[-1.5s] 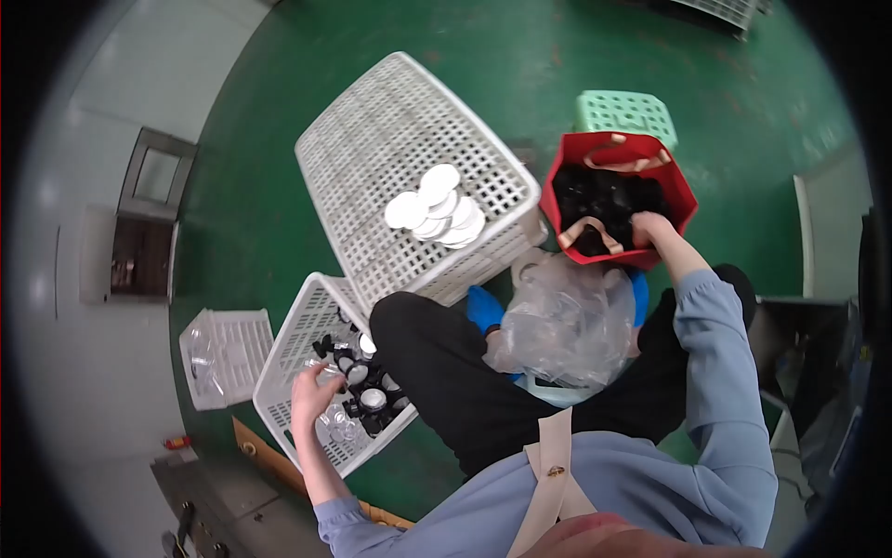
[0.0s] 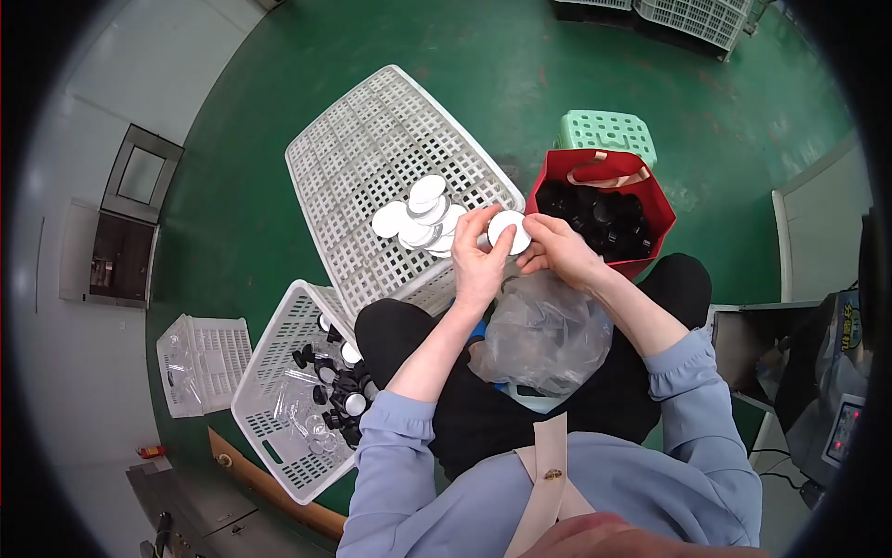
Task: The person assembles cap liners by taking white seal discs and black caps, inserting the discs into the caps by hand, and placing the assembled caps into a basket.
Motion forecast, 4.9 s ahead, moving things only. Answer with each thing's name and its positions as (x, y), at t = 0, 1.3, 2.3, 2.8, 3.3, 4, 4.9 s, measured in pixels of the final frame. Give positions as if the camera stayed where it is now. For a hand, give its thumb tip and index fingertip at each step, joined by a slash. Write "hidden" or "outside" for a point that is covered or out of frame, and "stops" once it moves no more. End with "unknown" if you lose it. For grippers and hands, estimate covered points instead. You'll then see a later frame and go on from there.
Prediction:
white seal disc: hidden hidden hidden hidden hidden (409, 180) (427, 188)
black cap: hidden hidden hidden hidden (569, 200) (543, 215) (523, 224)
left hand: (509, 225)/(502, 209) (512, 252)/(513, 234) (336, 296)/(327, 284) (439, 195)/(430, 186) (438, 195)/(428, 185) (404, 171)/(403, 175) (411, 180)/(409, 172)
right hand: (526, 220)/(513, 231) (537, 245)/(526, 237) (627, 216)/(628, 208) (614, 209)/(614, 204) (579, 221)/(582, 211) (553, 237)/(556, 228) (544, 245)/(539, 238)

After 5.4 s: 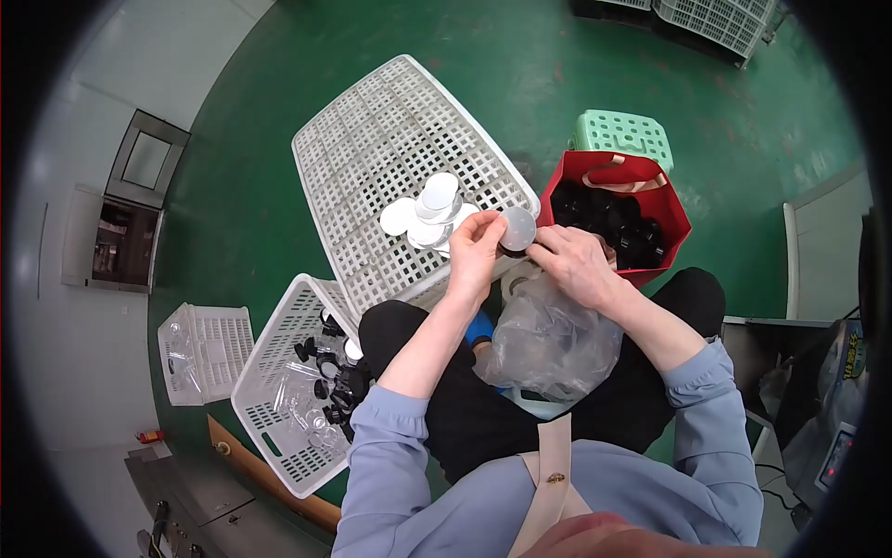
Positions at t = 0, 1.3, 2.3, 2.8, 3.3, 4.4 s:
white seal disc: (516, 229) (532, 240) (524, 244) hidden hidden hidden
black cap: (516, 244) (532, 238) (526, 240) (516, 237) (536, 239) (526, 248)
left hand: (502, 220)/(500, 215) (538, 246)/(529, 238) (535, 239)/(529, 242) (504, 225)/(523, 229) (531, 228)/(535, 220) (527, 255)/(525, 239)
right hand: (545, 263)/(539, 253) (543, 236)/(548, 227) (543, 248)/(542, 228) (534, 259)/(526, 200) (544, 247)/(557, 236) (542, 263)/(533, 237)

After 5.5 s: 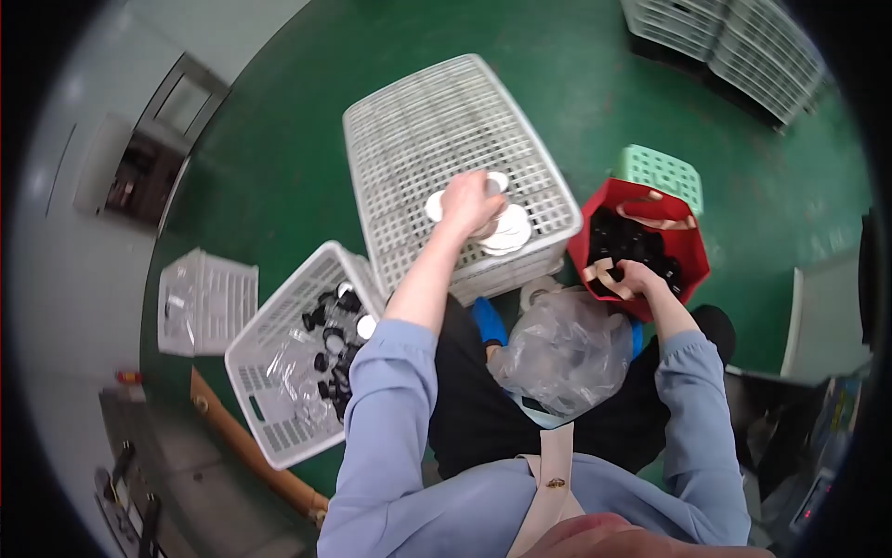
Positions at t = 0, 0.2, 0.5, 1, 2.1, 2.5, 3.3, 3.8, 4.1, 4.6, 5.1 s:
white seal disc: hidden hidden (483, 167) (554, 195) (561, 216) (571, 226) (577, 225) (569, 232) (571, 248) (569, 255) hidden
black cap: hidden hidden hidden (570, 226) (562, 218) (572, 233) (574, 233) (567, 228) (572, 243) (570, 252) (557, 266)
left hand: (501, 198)/(487, 190) (495, 190)/(479, 174) (501, 172)/(477, 159) (569, 211)/(560, 179) (560, 219)/(565, 198) (570, 234)/(578, 214) (572, 220)/(573, 210) (565, 217)/(563, 214) (573, 256)/(574, 227) (572, 266)/(576, 238) (553, 268)/(549, 262)
right hand: (612, 286)/(617, 274) (610, 277)/(615, 271) (626, 257)/(623, 249) (584, 260)/(576, 243) (579, 244)/(579, 226) (587, 231)/(587, 213) (588, 224)/(595, 216) (580, 234)/(582, 220) (583, 245)/(583, 232) (584, 259)/(581, 245) (572, 273)/(569, 260)

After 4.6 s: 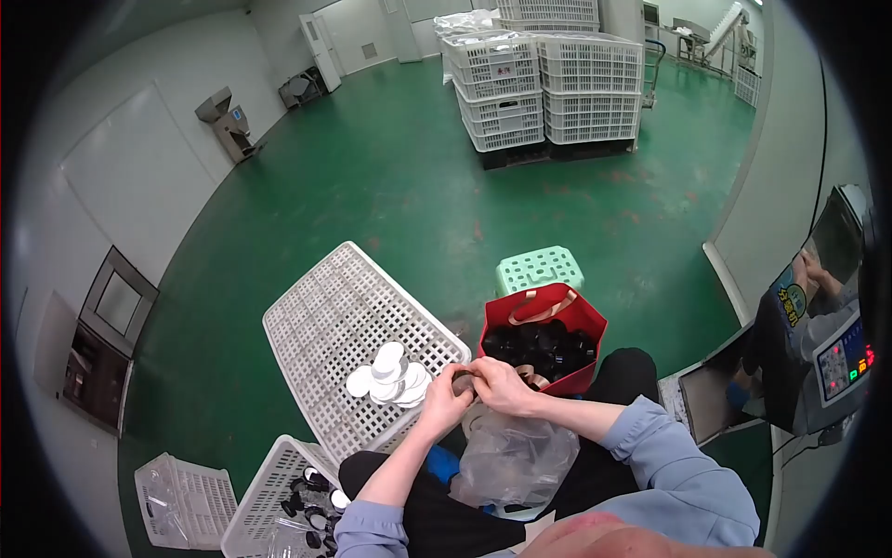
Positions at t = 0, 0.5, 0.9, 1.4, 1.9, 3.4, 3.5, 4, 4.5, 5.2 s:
black cap: (464, 379) (453, 396) (304, 507) hidden hidden hidden hidden hidden hidden hidden
white seal disc: hidden hidden hidden hidden (361, 378) (472, 350) (473, 350) (478, 356) (402, 344) hidden
black cap: hidden hidden hidden hidden hidden (476, 343) (476, 348) (478, 355) (401, 343) hidden
left hand: (470, 389)/(465, 367) (451, 398)/(448, 395) (313, 514)/(305, 514) (331, 385)/(325, 375) (360, 392)/(354, 375) (468, 348)/(464, 342) (468, 347)/(467, 348) (467, 356)/(468, 357) (383, 341)/(390, 339) (334, 416)/(324, 409)
right hand: (477, 379)/(470, 370) (465, 395)/(460, 387) (555, 326)/(557, 324) (582, 352)/(580, 346) (574, 351)/(579, 352) (477, 344)/(474, 347) (473, 349)/(474, 348) (487, 358)/(481, 351) (487, 334)/(482, 336) (564, 383)/(563, 376)

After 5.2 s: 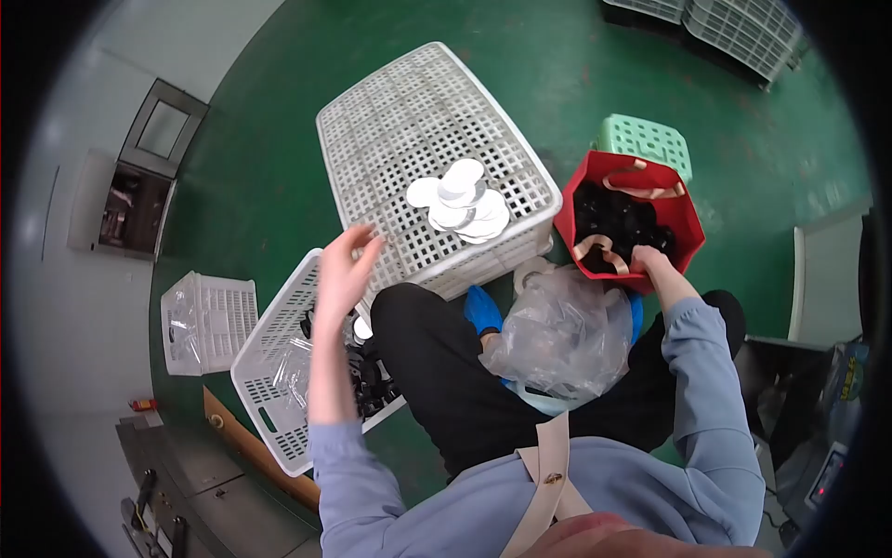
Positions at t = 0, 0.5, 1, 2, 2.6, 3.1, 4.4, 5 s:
white seal disc: hidden hidden (438, 152) (552, 217) (566, 225) (562, 234) hidden hidden
black cap: hidden (635, 203) (595, 212) (566, 221) (566, 233) (562, 231) hidden hidden
left hand: (379, 240)/(369, 228) (474, 177)/(464, 159) (440, 147)/(437, 149) (553, 204)/(546, 184) (558, 216)/(555, 211) (563, 239)/(565, 220) (453, 206)/(447, 202) (438, 157)/(445, 161)
right hand: (633, 277)/(634, 268) (639, 218)/(642, 192) (601, 237)/(598, 191) (561, 243)/(566, 191) (575, 218)/(574, 222) (574, 242)/(572, 230) (585, 256)/(592, 236) (610, 191)/(598, 180)

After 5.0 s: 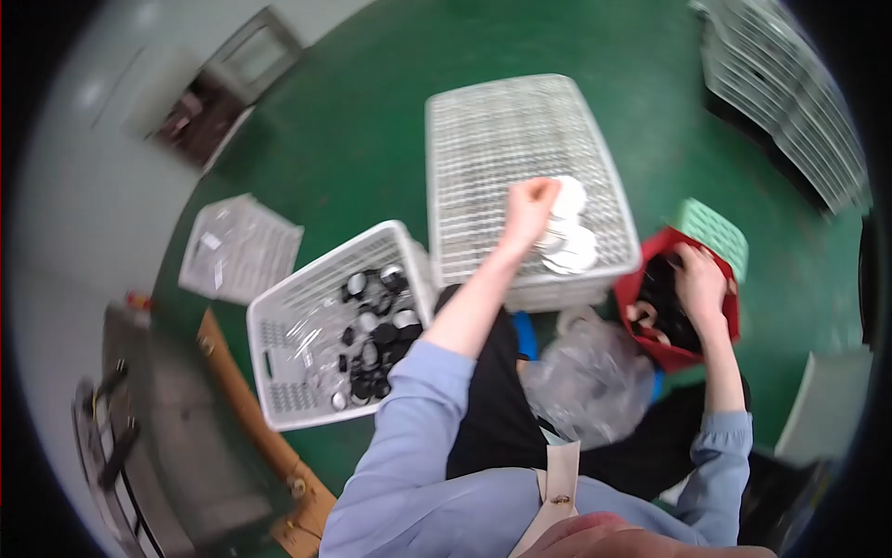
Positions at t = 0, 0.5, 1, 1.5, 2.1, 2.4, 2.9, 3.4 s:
white seal disc: (564, 195) (634, 252) (633, 258) (646, 273) (642, 273) (640, 278) (527, 225) hidden
black cap: hidden (639, 268) (640, 275) (648, 278) (643, 271) (642, 274) (526, 224) hidden
left hand: (558, 183)/(560, 189) (634, 239)/(633, 233) (639, 245)/(636, 241) (647, 257)/(648, 246) (641, 277)/(639, 261) (636, 280)/(634, 267) (515, 218)/(517, 210) (431, 257)/(419, 232)
right hand: (684, 267)/(678, 254) (652, 291)/(650, 275) (657, 281)/(660, 260) (656, 271)/(646, 267) (648, 280)/(645, 274) (648, 285)/(645, 275) (657, 274)/(654, 268) (655, 333)/(668, 320)

